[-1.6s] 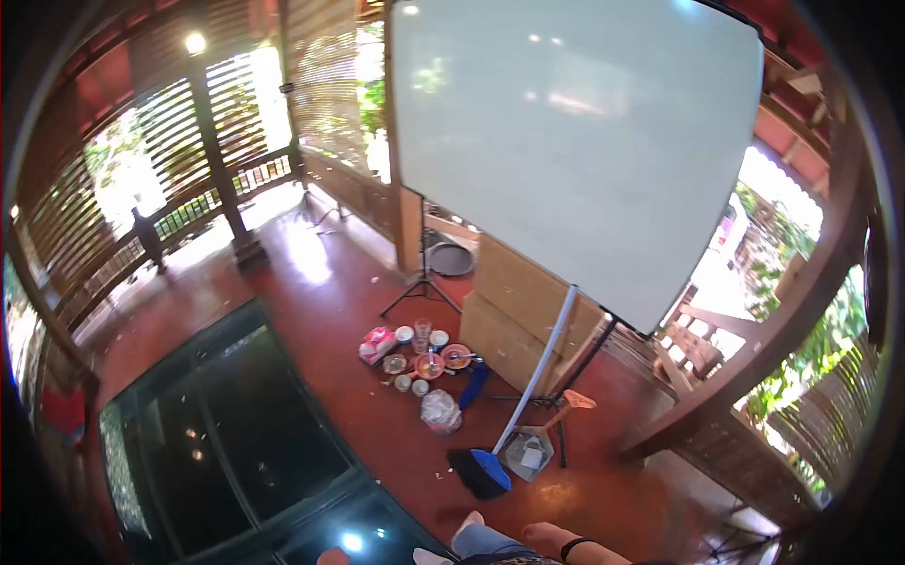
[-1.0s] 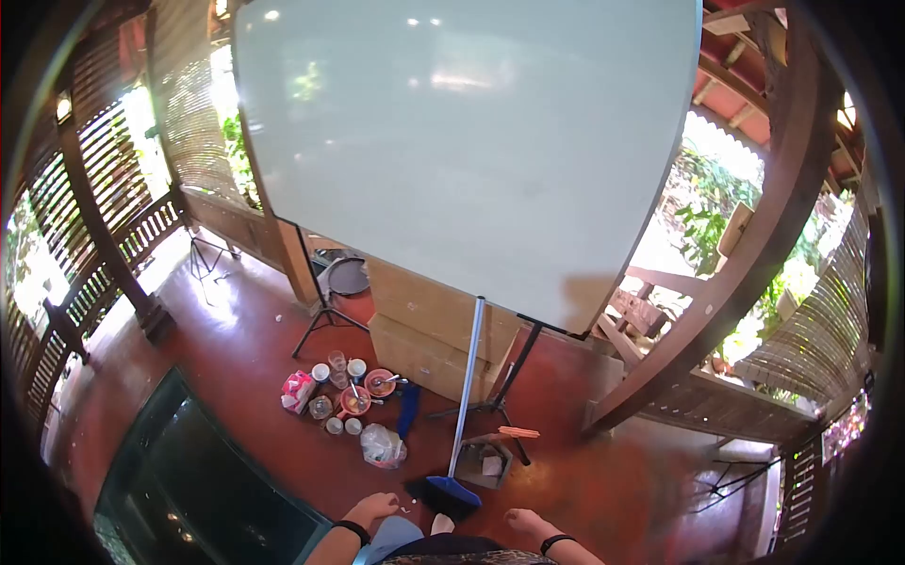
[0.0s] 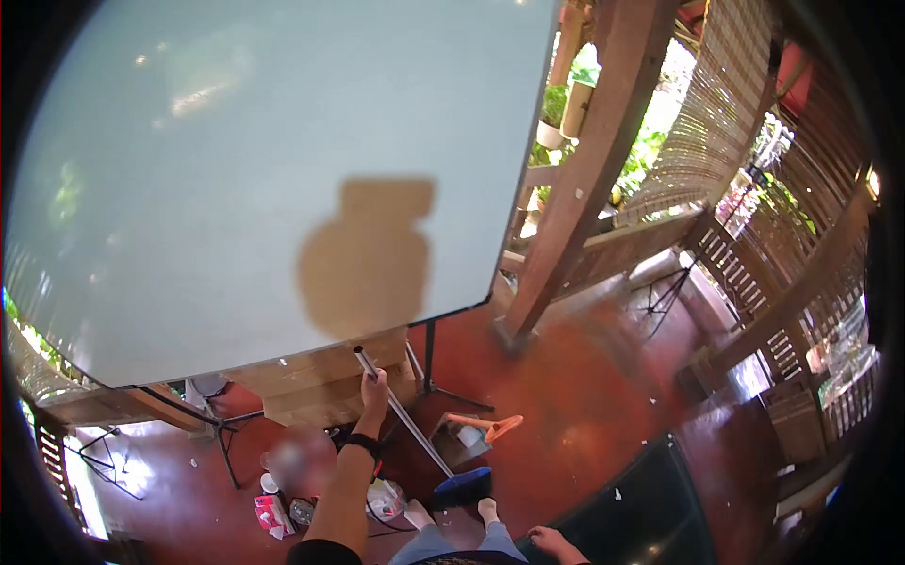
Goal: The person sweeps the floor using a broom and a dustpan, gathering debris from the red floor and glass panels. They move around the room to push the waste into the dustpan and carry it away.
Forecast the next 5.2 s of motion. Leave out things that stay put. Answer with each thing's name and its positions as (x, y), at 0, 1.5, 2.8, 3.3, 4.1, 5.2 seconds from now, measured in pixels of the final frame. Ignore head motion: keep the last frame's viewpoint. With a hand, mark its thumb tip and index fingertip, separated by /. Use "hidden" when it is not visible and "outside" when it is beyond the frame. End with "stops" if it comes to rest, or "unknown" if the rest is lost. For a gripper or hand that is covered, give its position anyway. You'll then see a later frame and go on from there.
blue broom with long pale handle: (420, 436) (515, 526) (572, 562) outside (644, 547) (708, 497)
grey dustpan with orange handle: (462, 439) (461, 441) (517, 491) (591, 495) (623, 457) (708, 446)
left hand: (383, 372)/(380, 373) (514, 439)/(508, 418) (589, 536)/(592, 530) (667, 507)/(671, 498) (733, 423)/(734, 421) (792, 389)/(791, 386)
right hand: (531, 538)/(529, 534) (575, 546)/(565, 552) outside outside (698, 551)/(698, 551) (769, 493)/(766, 495)

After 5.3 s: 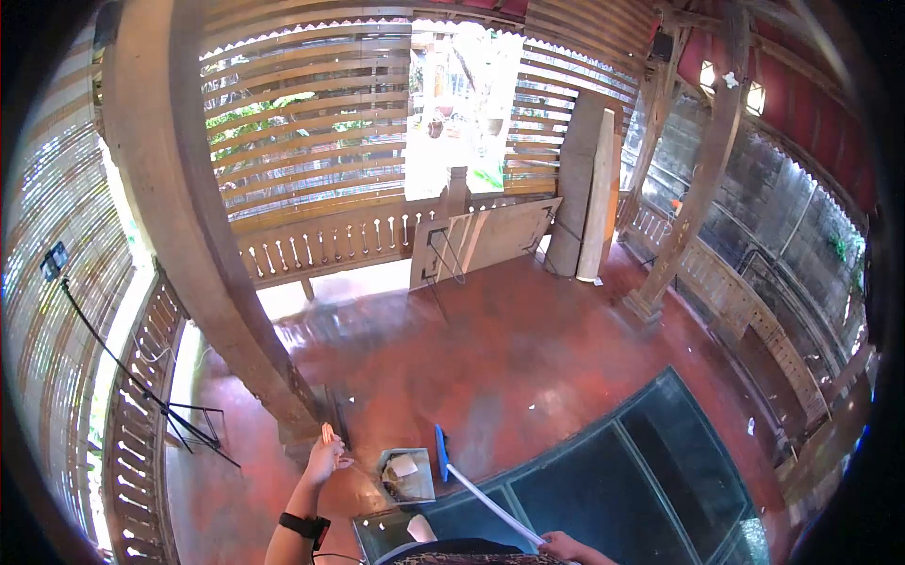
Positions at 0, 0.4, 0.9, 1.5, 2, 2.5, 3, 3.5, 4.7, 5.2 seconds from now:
blue broom with long pale handle: (485, 500) (476, 416) (467, 330) (413, 292) (338, 288) (360, 278) (392, 239) (385, 256) (438, 298) (440, 324)
grey dustpan with orange handle: (406, 476) (408, 399) (416, 345) (391, 317) (364, 310) (368, 312) (373, 292) (380, 297) (421, 355) (422, 366)
left hand: (340, 446)/(336, 438) (361, 391)/(357, 385) (370, 347)/(363, 343) (357, 319)/(353, 321) (368, 333)/(363, 333) (360, 336)/(362, 337) (358, 310)/(361, 315) (374, 325)/(372, 328) (397, 350)/(395, 371) (384, 355)/(390, 383)
right hand: (538, 547)/(538, 542) (534, 474)/(533, 473) (530, 360)/(527, 359) (463, 298)/(464, 300) (369, 284)/(369, 286) (394, 266)/(393, 269) (428, 223)/(426, 227) (415, 256)/(413, 256) (488, 279)/(484, 281) (487, 305)/(481, 308)

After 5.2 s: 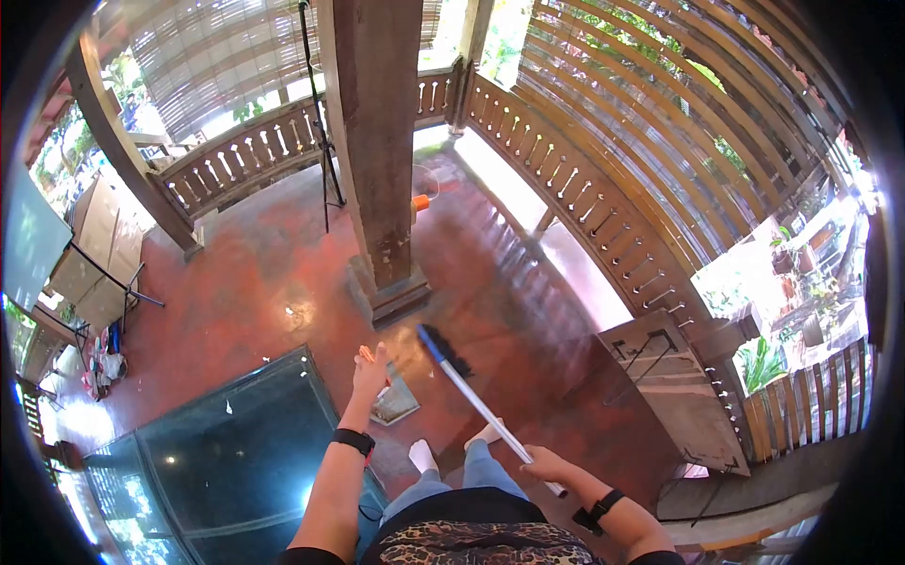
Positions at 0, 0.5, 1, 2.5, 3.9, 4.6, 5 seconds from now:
blue broom with long pale handle: (481, 407) (497, 390) (467, 400) (605, 441) (568, 554) outside outside
grey dustpan with orange handle: (392, 397) (394, 403) (388, 425) (503, 511) (432, 540) (428, 546) (430, 562)
left hand: (383, 344)/(364, 359) (376, 361)/(359, 369) (314, 431)/(317, 430) (428, 563)/(424, 558) (410, 532)/(405, 523) (413, 523)/(402, 511) (416, 546)/(410, 539)
right hand: (521, 468)/(520, 459) (538, 456)/(542, 445) (505, 461)/(507, 452) (602, 480)/(605, 469) outside outside outside

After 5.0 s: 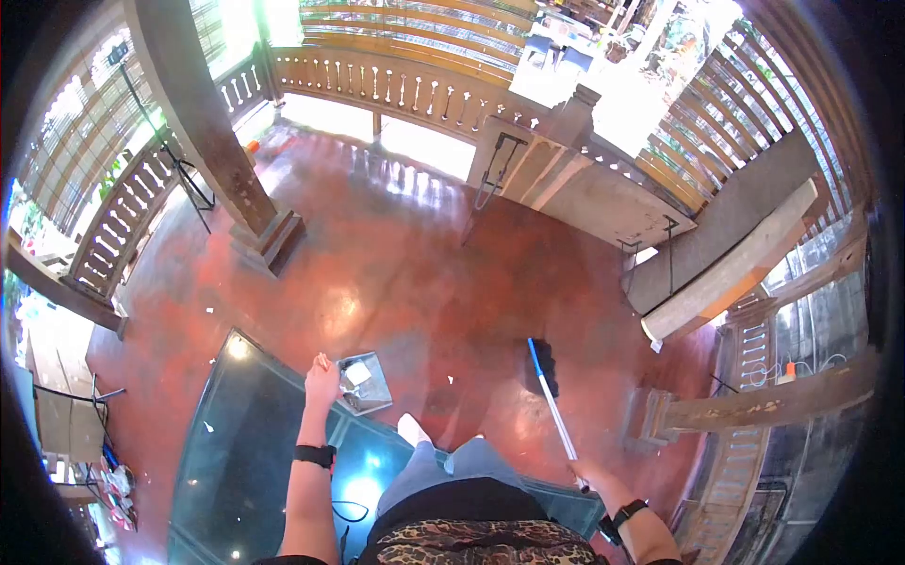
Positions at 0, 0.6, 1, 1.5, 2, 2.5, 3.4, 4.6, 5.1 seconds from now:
blue broom with long pale handle: (554, 410) (482, 453) (472, 427) (464, 468) (411, 432) (331, 491) (346, 508) (603, 355) (599, 264)
grey dustpan with orange handle: (362, 384) (380, 419) (373, 433) (343, 441) (283, 454) (270, 460) (280, 461) (545, 348) (576, 291)
left hand: (331, 364)/(330, 367) (344, 396)/(332, 391) (332, 414)/(323, 409) (283, 421)/(284, 416) (229, 423)/(236, 425) (229, 414)/(230, 416) (238, 425)/(241, 423) (486, 323)/(483, 326) (527, 245)/(528, 257)
right hand: (566, 469)/(567, 473) (552, 496)/(546, 493) (495, 485)/(495, 479) (518, 530)/(513, 519) (431, 492)/(434, 488) (407, 534)/(402, 529) (409, 564)/(409, 540) (611, 421)/(604, 407) (620, 297)/(619, 297)

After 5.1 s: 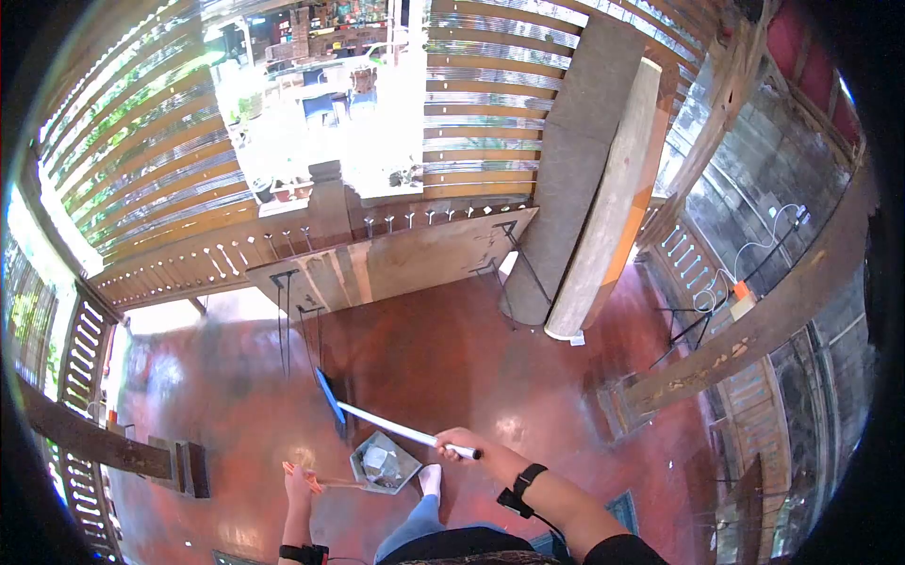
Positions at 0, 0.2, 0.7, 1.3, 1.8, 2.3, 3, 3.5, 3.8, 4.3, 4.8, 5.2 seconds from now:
blue broom with long pale handle: (387, 425) (408, 375) (499, 349) (575, 430) (565, 383) (558, 450) (654, 348) (676, 363) (674, 349) (645, 384) (657, 379) (619, 389)
grey dustpan with orange handle: (383, 465) (389, 436) (413, 394) (472, 399) (496, 404) (477, 409) (572, 359) (607, 362) (619, 364) (613, 356) (586, 365) (565, 376)
large white piece of paper: (577, 339) (577, 339) (577, 339) (577, 339) (577, 339) (577, 339) (577, 339) (656, 326) (660, 343) (636, 354) (583, 385) (583, 385)
left hand: (295, 464)/(307, 470) (310, 442)/(319, 448) (344, 413)/(346, 414) (413, 380)/(413, 384) (419, 403)/(419, 398) (435, 391)/(434, 393) (515, 360)/(515, 356) (563, 351)/(560, 352) (582, 345)/(579, 348) (574, 339)/(572, 343) (556, 347)/(552, 354) (516, 374)/(515, 378)
right hand: (435, 444)/(435, 444) (449, 397)/(447, 400) (529, 384)/(523, 386) (602, 488)/(595, 485) (559, 420)/(562, 421) (573, 515)/(572, 509) (657, 388)/(655, 390) (686, 402)/(684, 401) (677, 396)/(675, 394) (645, 429)/(644, 429) (683, 430)/(677, 427) (623, 441)/(626, 433)

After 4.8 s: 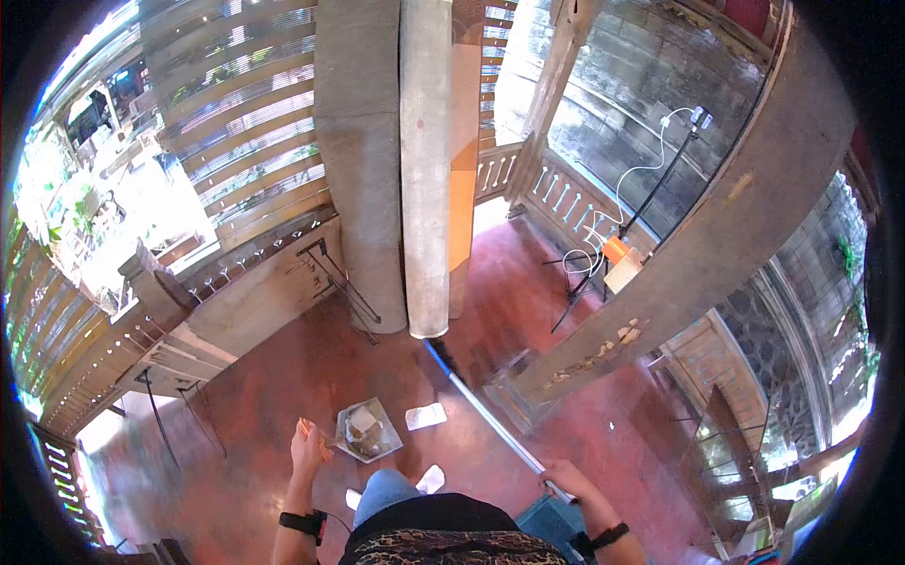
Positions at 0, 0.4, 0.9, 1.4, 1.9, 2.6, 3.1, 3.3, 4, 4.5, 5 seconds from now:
blue broom with long pale handle: (489, 417) (455, 424) (403, 524) (443, 514) (408, 551) (399, 519) (374, 560) outside outside (381, 562) outside
grey dustpan with orange handle: (366, 431) (350, 444) (312, 501) (284, 540) (286, 544) (292, 547) (278, 559) (282, 556) (301, 554) (298, 556) (310, 555)
large white piece of paper: (426, 415) (426, 415) (380, 486) (347, 519) (342, 534) (314, 535) (308, 541) (291, 555) (301, 541) (306, 534) (309, 540)
left hand: (312, 425)/(316, 430) (284, 460)/(289, 461) (261, 505)/(264, 503) (258, 537)/(259, 535) (264, 528)/(259, 525) (282, 522)/(277, 512) (277, 531)/(269, 525) (280, 529)/(270, 520) (291, 525)/(280, 514) (282, 531)/(274, 520) (276, 538)/(273, 533)
right hand: (540, 478)/(533, 472) (472, 486)/(479, 472) outside (457, 563)/(468, 552) outside (415, 562)/(424, 553) outside outside outside outside outside

